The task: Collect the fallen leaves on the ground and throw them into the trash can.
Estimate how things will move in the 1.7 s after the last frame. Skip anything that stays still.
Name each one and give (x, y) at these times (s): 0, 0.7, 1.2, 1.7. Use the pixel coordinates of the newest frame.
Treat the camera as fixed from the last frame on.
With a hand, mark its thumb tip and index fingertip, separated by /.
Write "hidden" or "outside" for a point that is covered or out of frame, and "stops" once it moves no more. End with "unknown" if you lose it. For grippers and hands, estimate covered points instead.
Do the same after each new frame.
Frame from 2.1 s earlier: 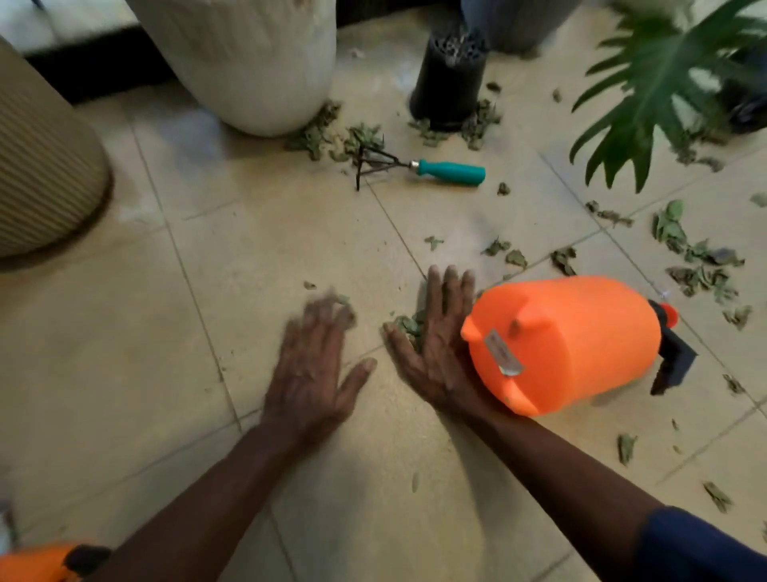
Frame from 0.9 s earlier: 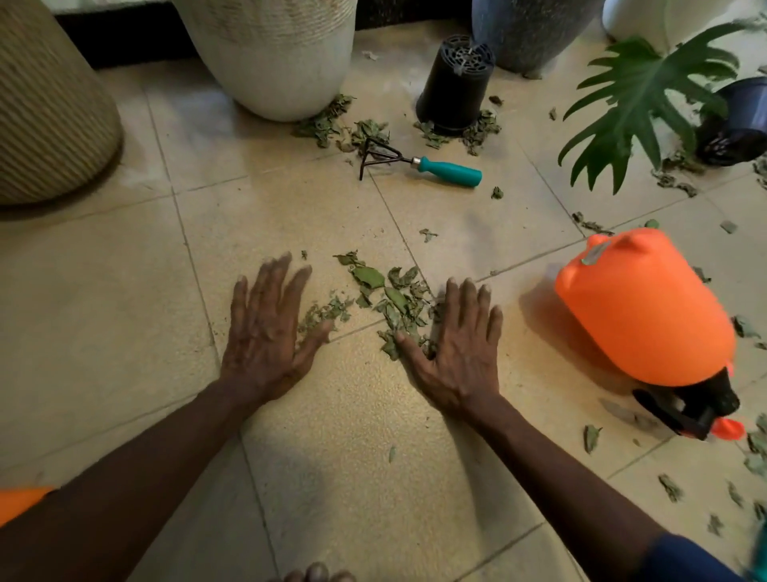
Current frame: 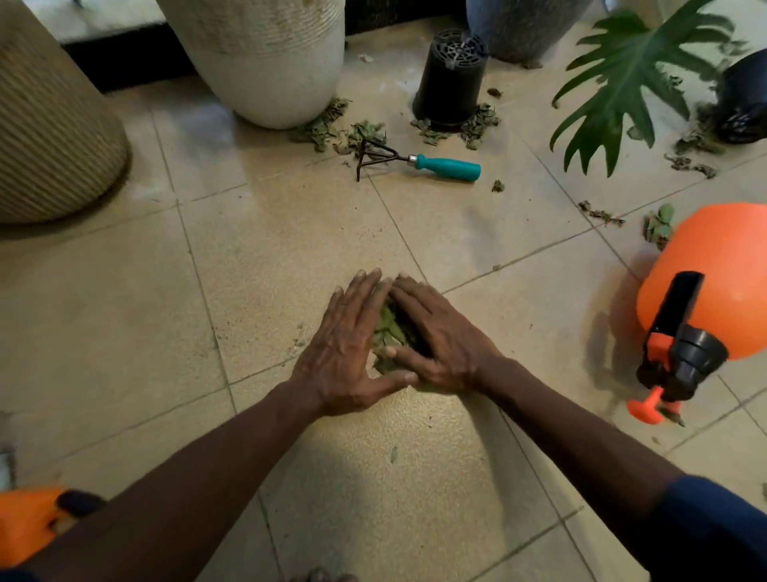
bunch of dry green leaves: (389, 332) (383, 343) (457, 333) (547, 352)
left hand: (415, 373)/(384, 277) (303, 343)/(267, 295) (439, 387)/(403, 311) (485, 391)/(441, 297)
right hand: (386, 340)/(391, 280) (372, 341)/(394, 350) (464, 276)/(464, 313) (554, 296)/(559, 332)

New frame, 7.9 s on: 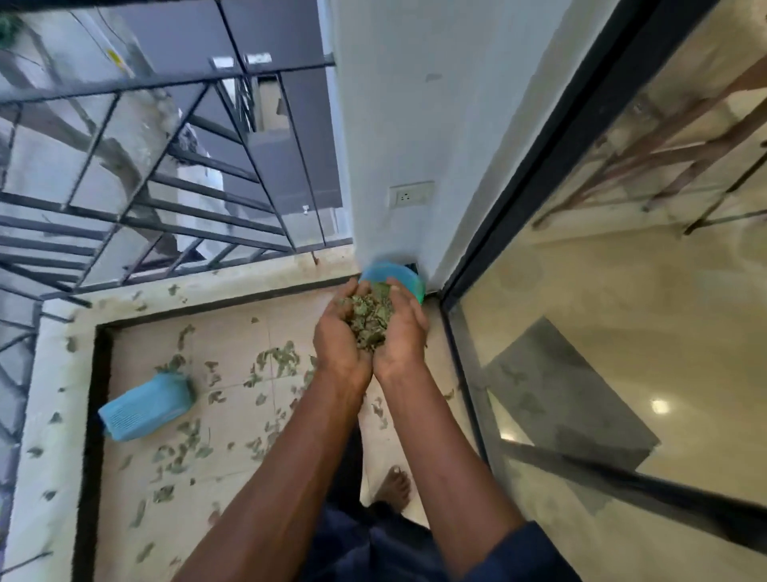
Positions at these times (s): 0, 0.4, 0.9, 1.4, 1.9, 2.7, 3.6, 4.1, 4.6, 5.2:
bunch of dry green leaves: (372, 314) (380, 307) (386, 302) (386, 302) (386, 302) hidden hidden hidden hidden hidden

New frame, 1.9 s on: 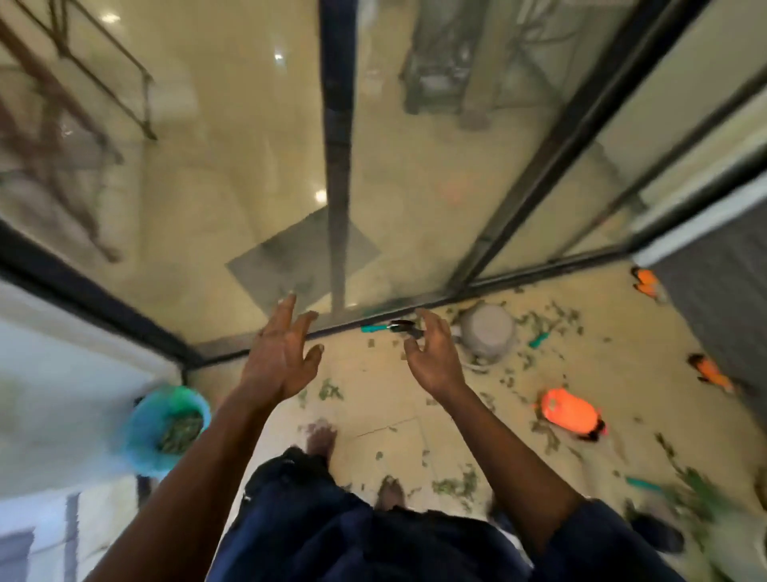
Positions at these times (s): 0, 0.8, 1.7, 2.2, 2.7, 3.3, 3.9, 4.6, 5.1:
left hand: (320, 348)/(312, 312) (539, 335)/(560, 311) (684, 326)/(672, 314) (712, 318)/(704, 314) (699, 355)/(688, 352) (617, 390)/(621, 384) (608, 371)/(609, 363) (598, 357)/(599, 351) (587, 353)/(586, 348)
right hand: (410, 342)/(418, 315) (595, 441)/(620, 435) (734, 417)/(750, 416) (761, 394)/outside (723, 407)/(737, 410) (661, 442)/(678, 460) (610, 390)/(625, 384) (606, 371)/(620, 366) (601, 376)/(621, 379)

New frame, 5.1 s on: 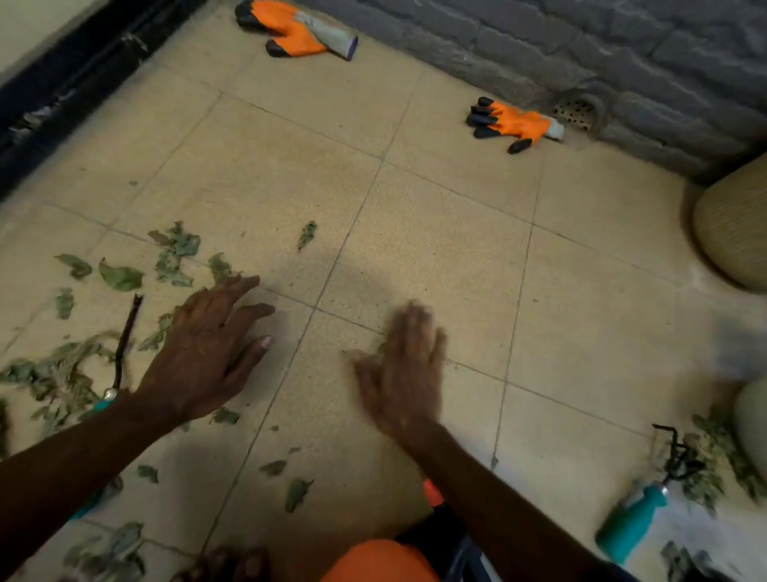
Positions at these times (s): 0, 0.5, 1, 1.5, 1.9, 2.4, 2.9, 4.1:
teal-handled weeder: (109, 396) (109, 396) (99, 394) outside outside (123, 267) (128, 274) (128, 274)
bunch of dry leaves with a tan sprig: (78, 354) (78, 354) (78, 354) (112, 359) (77, 469) (109, 460) stops
left hand: (267, 338)/(267, 311) (170, 369)/(131, 325) (109, 400)/(79, 354) outside outside (135, 260)/(122, 245) (158, 185)/(116, 160) outside
right hand: (354, 352)/(401, 307) (294, 306)/(321, 258) (200, 288)/(227, 227) (97, 259)/(132, 196) (26, 493)/outside (231, 317)/(244, 261) (230, 320)/(240, 259) (143, 427)/(131, 352)

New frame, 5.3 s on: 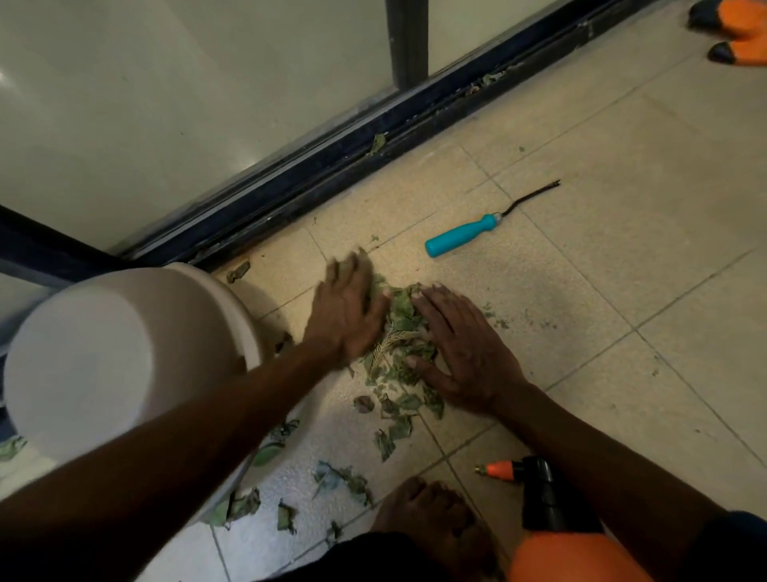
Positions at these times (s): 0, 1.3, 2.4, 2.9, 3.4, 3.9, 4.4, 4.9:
bunch of dry leaves with a tan sprig: (399, 348) (409, 350) (348, 162) hidden hidden hidden hidden hidden
left hand: (388, 286)/(363, 254) (414, 354)/(404, 338) (207, 11)/(301, 11) unknown
right hand: (409, 354)/(420, 294) (407, 336)/(425, 339) outside/(357, 50) unknown

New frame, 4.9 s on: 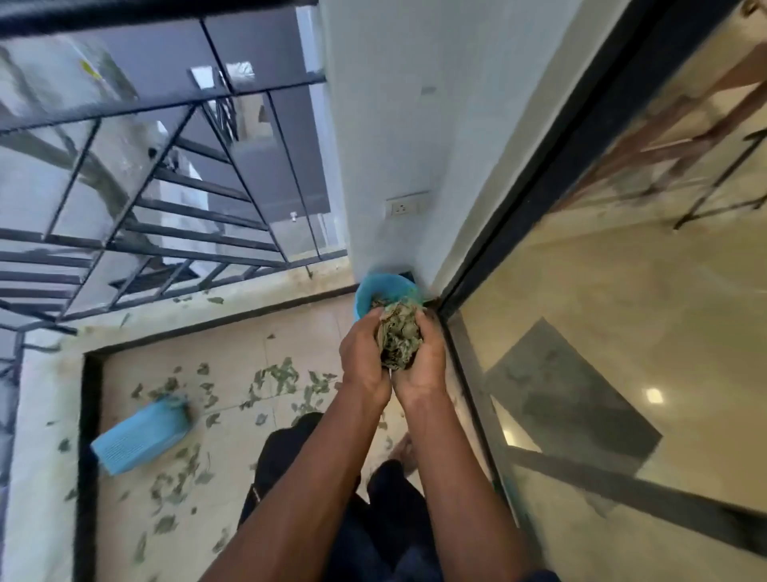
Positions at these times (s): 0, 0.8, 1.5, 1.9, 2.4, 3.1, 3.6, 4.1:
bunch of dry leaves with a tan sprig: (398, 334) (381, 309) (388, 288) hidden hidden hidden hidden hidden
left hand: (386, 314)/(391, 315) (375, 304)/(374, 307) (387, 289)/(389, 282) (421, 393)/(445, 370) outside outside outside outside
right hand: (411, 313)/(397, 314) (389, 302)/(381, 304) (413, 321)/(424, 321) (433, 478)/(467, 472) outside outside outside outside

